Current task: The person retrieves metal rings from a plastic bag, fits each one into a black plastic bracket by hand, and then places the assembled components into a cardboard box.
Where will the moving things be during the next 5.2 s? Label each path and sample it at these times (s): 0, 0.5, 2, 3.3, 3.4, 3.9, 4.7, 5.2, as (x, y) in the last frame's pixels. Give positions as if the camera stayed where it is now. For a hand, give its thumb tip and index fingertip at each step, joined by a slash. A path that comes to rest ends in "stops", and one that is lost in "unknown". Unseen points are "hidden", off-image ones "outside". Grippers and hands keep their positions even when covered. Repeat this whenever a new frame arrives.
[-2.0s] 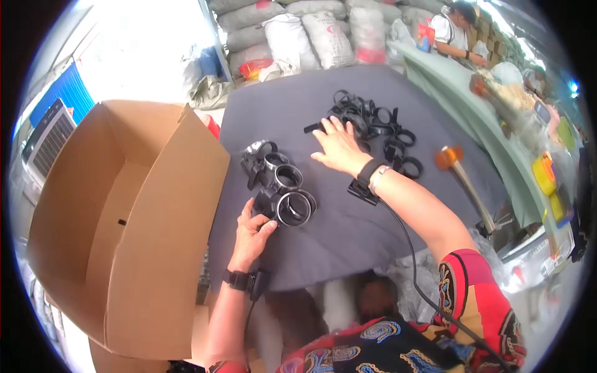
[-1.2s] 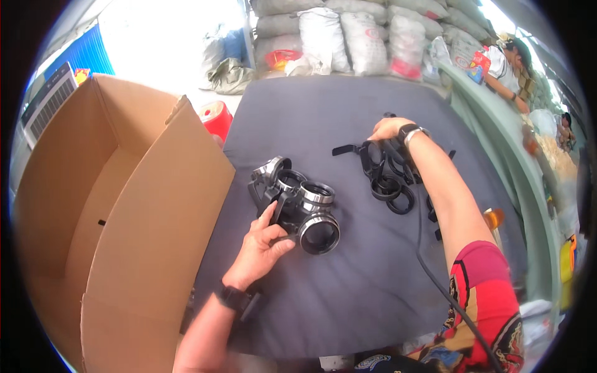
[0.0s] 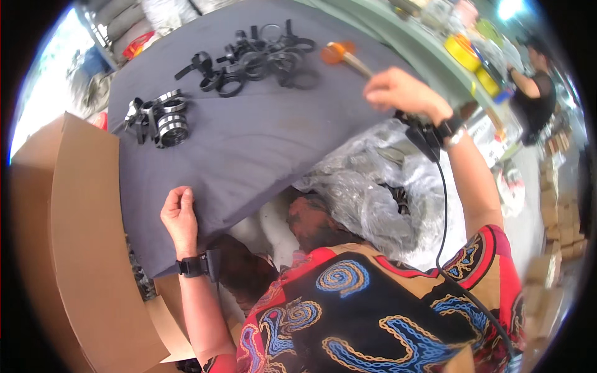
left hand: (188, 189)/(190, 191) (186, 193)/(186, 192) (199, 184)/(200, 180) (194, 195)/(194, 193) (197, 193)/(197, 191) (198, 190)/(198, 189) (191, 191)/(191, 188) (192, 194)/(191, 191)
right hand: (370, 98)/(368, 98) (397, 214)/(399, 206) (361, 155)/(358, 149) (391, 201)/(391, 196) (401, 203)/(400, 199) (394, 192)/(387, 192) (390, 207)/(393, 201) (396, 227)/(393, 213)

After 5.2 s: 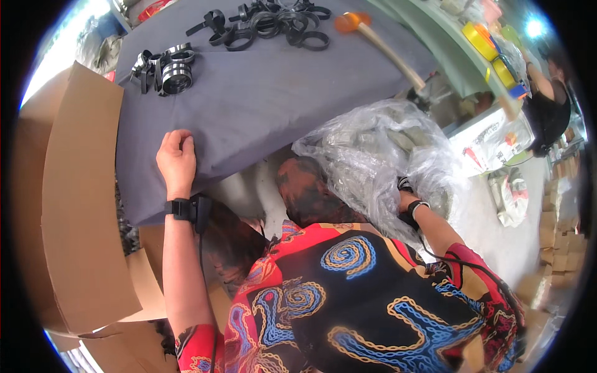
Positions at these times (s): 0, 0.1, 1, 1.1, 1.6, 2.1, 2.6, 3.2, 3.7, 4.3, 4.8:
bunch of metal rings: hidden hidden (405, 163) (390, 133) (337, 45) (342, 50) (349, 42) stops
black plastic bracket: hidden hidden hidden hidden hidden hidden hidden hidden (186, 48) (215, 164) (208, 155)
shiny metal ring: hidden hidden hidden hidden hidden hidden hidden (260, 77) (260, 77) (263, 76) (234, 95)
left hand: (188, 138)/(188, 135) (189, 136)/(188, 134) (190, 134)/(190, 131) (193, 134)/(192, 132) (193, 138)/(193, 136) (195, 139)/(194, 138) (195, 141)/(195, 139) (198, 138)/(197, 135) (168, 135)/(171, 129) (202, 177)/(200, 180) (211, 176)/(211, 184)
right hand: (395, 208)/(393, 194) (393, 208)/(393, 194) (424, 180)/(405, 156) (412, 158)/(392, 127) (323, 65)/(326, 52) (345, 43)/(332, 27) (275, 29)/(283, 21) (224, 15)/(234, 17) (216, 54)/(210, 48) (259, 86)/(264, 56) (259, 101)/(216, 76)

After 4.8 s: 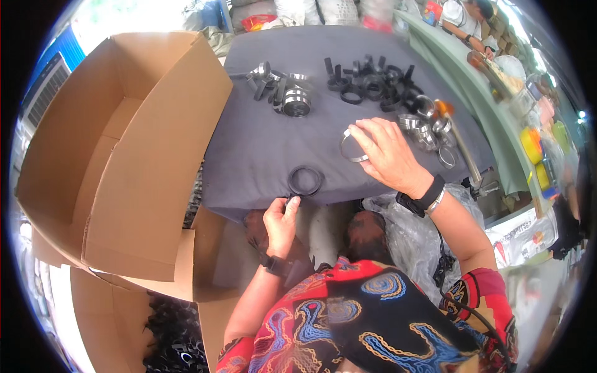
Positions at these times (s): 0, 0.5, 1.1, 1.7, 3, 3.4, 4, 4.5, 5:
black plastic bracket: (305, 181) (305, 181) (305, 186) (297, 196) (261, 86) (235, 100) stops
shiny metal ring: (355, 145) (327, 165) (305, 181) hidden (261, 82) hidden hidden hidden hidden
black plastic bracket: hidden hidden hidden hidden (351, 62) (371, 109) (319, 180) (310, 184) (311, 181)
shiny metal ring: hidden hidden hidden hidden hidden hidden hidden (363, 156) (334, 167)
left hand: (296, 199)/(292, 206) (297, 204)/(300, 210) (298, 202)/(302, 210) (298, 205)/(302, 213) (263, 104)/(251, 100) (321, 131)/(312, 107) (299, 198)/(297, 212) (294, 202)/(298, 211) (297, 201)/(300, 208)
right hand: (369, 158)/(353, 127) (340, 170)/(322, 151) (323, 189)/(292, 170) (285, 195)/(277, 172) (355, 66)/(357, 63) (384, 92)/(371, 100) (409, 124)/(410, 124) (376, 166)/(374, 149) (345, 166)/(326, 146)

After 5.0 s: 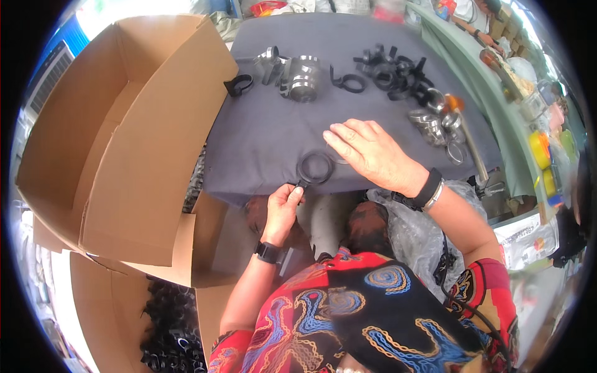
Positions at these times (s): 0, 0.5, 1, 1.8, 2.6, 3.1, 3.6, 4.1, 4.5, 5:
black plastic bracket: (315, 168) (315, 172) (312, 172) (299, 183) (277, 67) (291, 54) stops
shiny metal ring: (340, 155) (318, 167) (314, 168) hidden (279, 65) (291, 52) stops
black plastic bracket: (352, 83) (352, 83) (352, 83) (352, 83) (357, 85) (365, 139) (321, 157) (311, 166) (310, 167) (310, 171)
shiny metal ring: hidden hidden hidden hidden hidden hidden hidden (372, 142) (362, 141) (315, 165)
left hand: (300, 188)/(303, 195) (302, 189)/(305, 197) (302, 189)/(304, 198) (301, 192)/(305, 199) (262, 75)/(263, 82) (323, 101)/(321, 86) (304, 173)/(298, 182) (294, 183)/(296, 194) (296, 184)/(298, 194) (298, 184)/(301, 194)
right hand: (351, 155)/(332, 132) (337, 175)/(304, 157) (330, 179)/(302, 159) (289, 172)/(287, 148) (365, 99)/(366, 95) (365, 133)/(359, 129) (405, 119)/(408, 118) (385, 156)/(384, 150) (370, 149)/(356, 124) (332, 174)/(302, 153)

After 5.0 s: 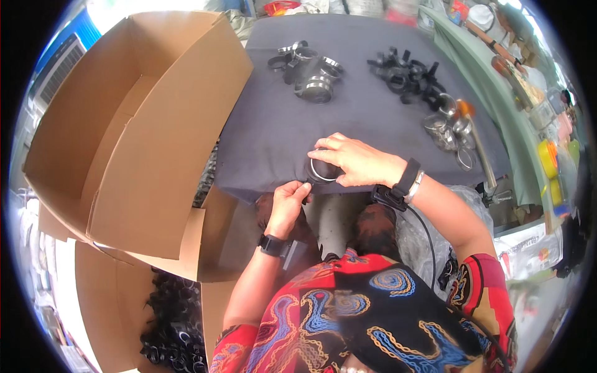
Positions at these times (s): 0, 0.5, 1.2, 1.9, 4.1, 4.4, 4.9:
black plastic bracket: (321, 172) (317, 172) (301, 185) (320, 98) (331, 81) stops
shiny metal ring: (326, 166) (318, 167) (321, 127) (322, 97) (333, 80) stops
black plastic bracket: hidden hidden hidden (409, 100) (355, 151) (350, 152) (317, 137)
shiny metal ring: hidden hidden hidden hidden (362, 187) (356, 196) (327, 189)
left hand: (308, 184)/(311, 194) (307, 187)/(311, 196) (303, 193)/(308, 199) (302, 96)/(302, 101) (340, 168)/(340, 170) (336, 176)/(331, 176) (302, 176)/(301, 173)
right hand: (342, 175)/(313, 153) (334, 182)/(305, 163) (293, 177)/(290, 153) (414, 109)/(413, 105) (374, 211)/(384, 197) (369, 220)/(380, 206) (405, 159)/(410, 147)

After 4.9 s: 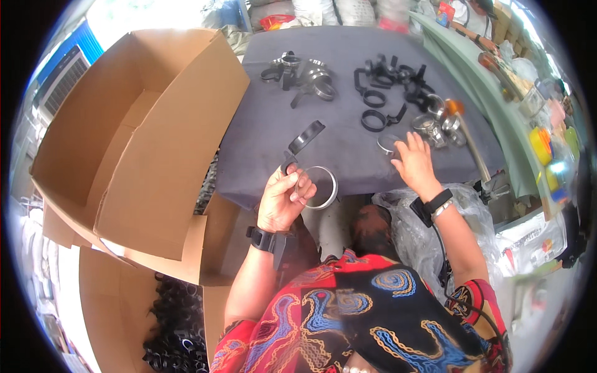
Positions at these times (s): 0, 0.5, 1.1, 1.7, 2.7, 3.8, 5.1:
black plastic bracket: (305, 138) (295, 142) (300, 169) (299, 173) (287, 188) (271, 91) (271, 91)
shiny metal ring: (318, 187) (316, 190) (344, 157) (302, 165) hidden hidden hidden
shiny metal ring: (390, 144) (388, 146) (388, 146) (388, 146) (388, 146) (388, 146) (368, 148)
black plastic bracket: (375, 120) (375, 120) (375, 120) (375, 120) (375, 120) (364, 108) (308, 172)
left hand: (294, 175)/(293, 174) (283, 174)/(285, 174) (289, 186)/(290, 196) (292, 189)/(295, 198) (288, 195)/(294, 202) (298, 110)/(288, 102) (295, 190)/(297, 199)
right hand: (396, 158)/(400, 146) (333, 190)/(332, 184) (345, 161)/(349, 144) (321, 175)/(292, 158) (273, 184)/(269, 163) (377, 112)/(375, 116) (367, 160)/(365, 135)

